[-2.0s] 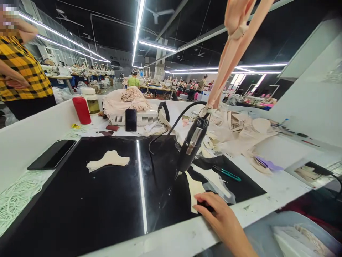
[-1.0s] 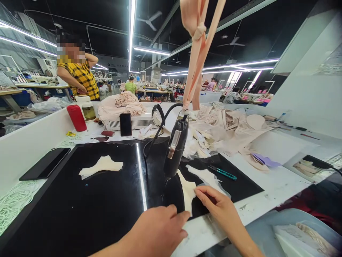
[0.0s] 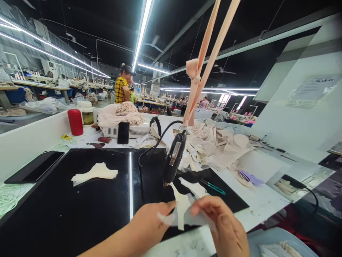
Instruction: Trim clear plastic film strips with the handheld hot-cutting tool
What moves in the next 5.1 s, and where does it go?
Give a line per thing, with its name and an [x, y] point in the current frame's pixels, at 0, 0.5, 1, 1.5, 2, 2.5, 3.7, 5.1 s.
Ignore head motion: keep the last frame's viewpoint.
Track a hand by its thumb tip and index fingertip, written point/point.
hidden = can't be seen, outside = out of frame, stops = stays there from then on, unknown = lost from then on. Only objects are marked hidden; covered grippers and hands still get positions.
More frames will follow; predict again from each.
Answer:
translucent T-shaped film piece: [186, 218] [153, 247] [135, 238] [135, 233] [127, 229] [131, 233] [136, 215] [136, 212]
translucent T-shaped film piece: [196, 188] [196, 188] [196, 188] [196, 188] [196, 188] [196, 188] [196, 188] [216, 182]
left hand: [176, 216]/[179, 214] [153, 227]/[149, 228] [136, 218]/[135, 221] [134, 215]/[130, 219] [125, 213]/[123, 215] [131, 215]/[128, 219] [124, 216]/[130, 217] [126, 215]/[133, 214]
right hand: [219, 210]/[197, 208] [168, 231]/[153, 235] [153, 219]/[150, 216] [153, 226]/[153, 223] unknown

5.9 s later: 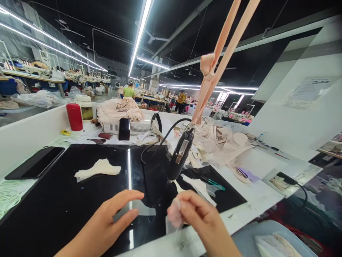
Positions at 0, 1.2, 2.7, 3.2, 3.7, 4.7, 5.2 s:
translucent T-shaped film piece: [174, 216] [129, 230] [136, 200] [119, 220] [133, 222] [134, 205] [131, 203]
left hand: [135, 210]/[142, 199] [143, 223]/[141, 222] [131, 187]/[123, 200] [131, 196]/[127, 205] [136, 214]/[135, 221] [138, 204]/[136, 206] [128, 208]/[125, 214]
right hand: [180, 197]/[174, 208] [162, 196]/[144, 209] unknown

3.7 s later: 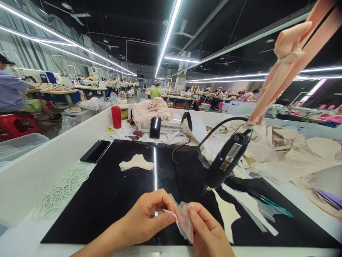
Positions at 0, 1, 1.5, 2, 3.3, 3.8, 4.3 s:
translucent T-shaped film piece: [176, 208] [173, 208] [169, 205] [168, 206] hidden hidden hidden
translucent T-shaped film piece: [183, 220] [174, 205] [170, 204] [169, 205] hidden hidden [173, 196]
left hand: [177, 211]/[174, 218] [173, 201]/[170, 203] [162, 202]/[159, 207] [162, 204]/[159, 210] unknown

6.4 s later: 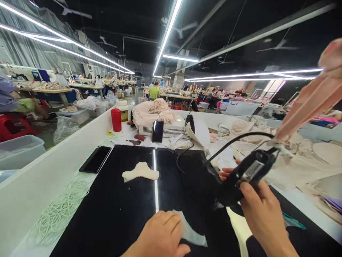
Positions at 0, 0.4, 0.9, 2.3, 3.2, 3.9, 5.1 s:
black handheld hot-cutting tool: [246, 177] [228, 178] [220, 178] [211, 178] [266, 201] [264, 206] [256, 203]
left hand: [192, 246]/[181, 228] [195, 253]/[183, 232] [194, 255]/[183, 231] [195, 254]/[183, 230] [190, 252]/[188, 230] [188, 249]/[188, 230] outside/[204, 242]
right hand: [237, 179]/[235, 166] [207, 183]/[216, 171] [198, 181]/[209, 171] [194, 177]/[201, 169] [243, 202]/[247, 188] [240, 204]/[245, 191] [232, 203]/[239, 197]

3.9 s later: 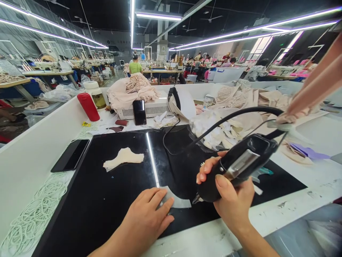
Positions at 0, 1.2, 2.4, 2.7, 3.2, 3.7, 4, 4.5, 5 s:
black handheld hot-cutting tool: [236, 168] [230, 167] [230, 169] [230, 165] [199, 169] [180, 168] [178, 172] stops
translucent T-shaped film piece: [175, 199] [175, 196] [175, 196] [175, 197] [160, 203] [156, 211] [154, 214] [153, 214] [151, 213]
translucent T-shaped film piece: [175, 198] [175, 195] [175, 195] [175, 196] [160, 202] [156, 211] [154, 214] [153, 214] [151, 213]
left hand: [173, 216]/[174, 200] [190, 227]/[188, 206] [189, 227]/[187, 206] [187, 227]/[187, 208] [144, 222]/[146, 208] [149, 218]/[148, 217] [149, 218]/[148, 216] [144, 229]/[150, 221] [143, 230]/[147, 221]
right hand: [214, 172]/[220, 158] [207, 173]/[214, 164] [208, 171]/[216, 159] [206, 170]/[216, 159] [169, 183]/[179, 161] [156, 185]/[165, 162] [152, 189]/[162, 166] [152, 187]/[161, 166] [152, 187]/[160, 168]

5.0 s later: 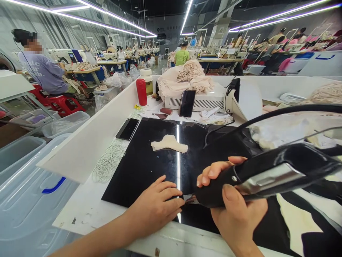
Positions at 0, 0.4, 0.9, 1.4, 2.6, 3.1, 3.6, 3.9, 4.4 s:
black handheld hot-cutting tool: [263, 176] [264, 178] [272, 177] [302, 167] [286, 171] [279, 179] [281, 175] [285, 172] [294, 172]
translucent T-shaped film piece: [190, 200] [188, 199] [193, 199] [205, 198] [204, 200] [199, 199] [204, 195] [205, 195] [198, 186]
translucent T-shaped film piece: [190, 200] [188, 199] [193, 199] [205, 198] [204, 199] [199, 199] [204, 195] [205, 194] [198, 186]
left hand: [180, 209]/[185, 205] [180, 207]/[182, 204] [180, 208]/[187, 202] [193, 199]/[205, 186] [195, 222]/[210, 187] [195, 222]/[211, 187] [194, 213]/[196, 197] [189, 201]/[190, 200] [184, 185]/[183, 187]
right hand: [220, 177]/[229, 162] [221, 181]/[232, 163] [226, 175]/[238, 160] [256, 164]/[271, 154] [241, 170]/[250, 157] [235, 178]/[241, 161] [256, 179]/[256, 155] [255, 166]/[272, 148] [263, 165]/[278, 150]

